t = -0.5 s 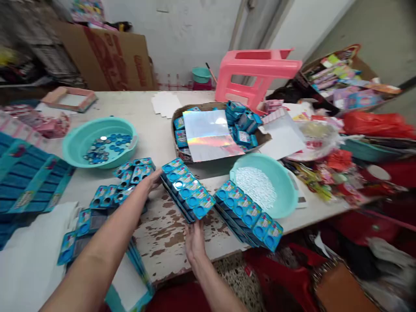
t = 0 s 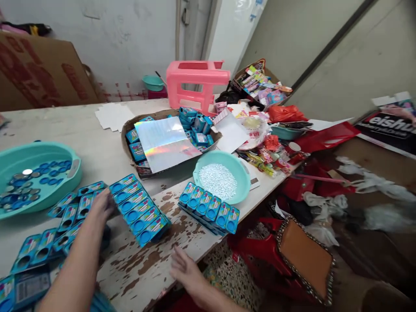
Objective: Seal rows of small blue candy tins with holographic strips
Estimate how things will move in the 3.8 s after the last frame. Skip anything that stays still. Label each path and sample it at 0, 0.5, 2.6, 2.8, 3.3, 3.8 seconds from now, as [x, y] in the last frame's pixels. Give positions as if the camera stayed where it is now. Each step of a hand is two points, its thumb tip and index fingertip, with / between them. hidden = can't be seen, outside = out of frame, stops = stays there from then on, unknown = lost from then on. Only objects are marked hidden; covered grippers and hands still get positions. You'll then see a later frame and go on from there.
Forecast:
teal basin of white candies: [221, 179] [229, 177] [236, 176] stops
holographic sticker sheet: [166, 145] [166, 145] [254, 189] [256, 194] [289, 214] [303, 217]
right hand: [172, 274]/[174, 247] [241, 190]/[238, 188] [287, 175]/[271, 176] [295, 184]/[277, 188] [319, 213]/[307, 210] [348, 216]/[335, 205]

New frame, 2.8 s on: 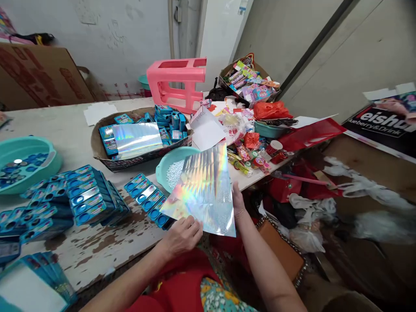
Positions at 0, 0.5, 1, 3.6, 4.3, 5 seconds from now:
stacked block of blue candy tins: [148, 200] [148, 200] [148, 200] [151, 194] [149, 192] [149, 192]
holographic sticker sheet: [204, 191] [226, 212] [245, 216] [166, 237] [185, 233] [185, 211]
left hand: [200, 232]/[204, 227] [199, 221]/[195, 203] [227, 210]/[219, 203] [144, 196]/[159, 194] [168, 221]/[167, 226] [186, 189]/[185, 191]
right hand: [231, 182]/[217, 185] [242, 211]/[239, 208] [277, 216]/[275, 206] [166, 223]/[167, 225] [193, 201]/[195, 203] [198, 179]/[200, 186]

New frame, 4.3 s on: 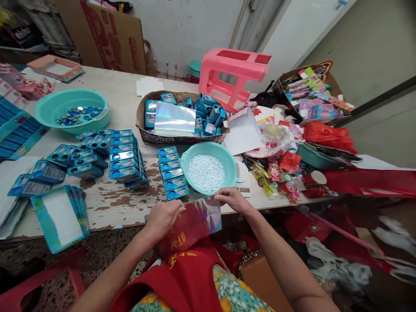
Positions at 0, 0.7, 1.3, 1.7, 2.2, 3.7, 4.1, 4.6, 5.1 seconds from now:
holographic sticker sheet: [194, 224] [202, 204] [206, 213] [200, 211] [152, 225] [157, 226] [157, 226] [157, 226] [173, 227]
holographic strip: hidden hidden hidden [226, 185] [222, 192] [171, 203] [170, 199] [176, 192] [167, 174]
left hand: [184, 207]/[180, 210] [212, 184]/[209, 185] [221, 183]/[215, 189] [212, 183]/[209, 187] [171, 211]/[169, 214] [162, 215]/[163, 196] [165, 200]/[166, 200] [168, 192]/[164, 193] [172, 239]/[181, 232]
right hand: [214, 198]/[213, 201] [227, 179]/[225, 186] [229, 192]/[225, 180] [234, 198]/[231, 198] [228, 189]/[228, 189] [183, 198]/[186, 199] [178, 196]/[179, 196] [180, 188]/[189, 186] [197, 205]/[198, 201]

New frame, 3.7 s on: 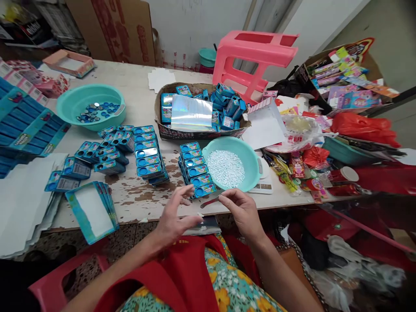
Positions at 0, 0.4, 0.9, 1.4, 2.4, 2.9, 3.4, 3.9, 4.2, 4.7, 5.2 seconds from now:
stacked block of blue candy tins: [196, 169] [196, 169] [196, 169] [196, 169] [196, 169] [198, 170] [190, 154] stops
holographic sticker sheet: [198, 225] [198, 225] [198, 225] [205, 226] [202, 212] [193, 212] [186, 204] [180, 211] [180, 209] [181, 205] [180, 202]
holographic strip: [209, 203] [201, 197] [203, 189] [192, 170] stops
holographic strip: hidden hidden hidden hidden hidden hidden hidden hidden hidden [201, 188] [187, 158]
left hand: [199, 214]/[196, 194] [196, 198]/[196, 198] [194, 189]/[190, 190] [200, 236]/[207, 229] [204, 203]/[202, 206] [204, 202]/[203, 200] [193, 187]/[193, 188] [191, 189]/[191, 193] [190, 190]/[190, 193] [188, 188]/[191, 184] [183, 161]/[184, 161]
right hand: [222, 198]/[222, 199] [209, 195]/[209, 194] [208, 185]/[216, 183] [225, 203]/[225, 199] [215, 204]/[214, 196] [208, 201]/[207, 202] [201, 186]/[199, 186] [199, 199]/[197, 189] [200, 202]/[197, 199] [210, 191]/[213, 194] [194, 161]/[197, 164]

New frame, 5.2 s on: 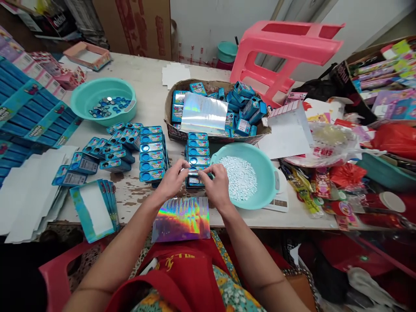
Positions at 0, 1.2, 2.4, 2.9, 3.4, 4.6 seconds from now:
holographic strip: hidden hidden [204, 205] [194, 160] stops
left hand: [189, 172]/[190, 170] [191, 202]/[190, 199] [202, 207]/[203, 208] [188, 158]/[191, 156] [185, 169]/[185, 167] [191, 199]/[194, 196]
right hand: [202, 173]/[204, 176] [201, 207]/[199, 200] [208, 204]/[210, 207] [202, 158]/[203, 161] [208, 158]/[211, 156] [204, 205]/[205, 209]

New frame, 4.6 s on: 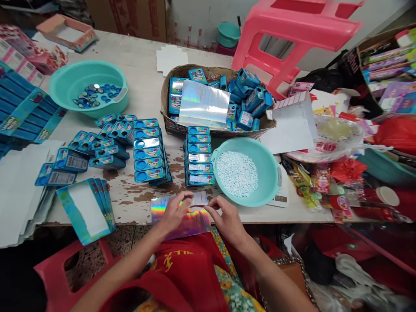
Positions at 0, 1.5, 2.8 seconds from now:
holographic strip: [199, 205] [198, 147] [199, 145]
right hand: [208, 206]/[209, 210] [210, 141]/[210, 145] [202, 158]/[208, 147]

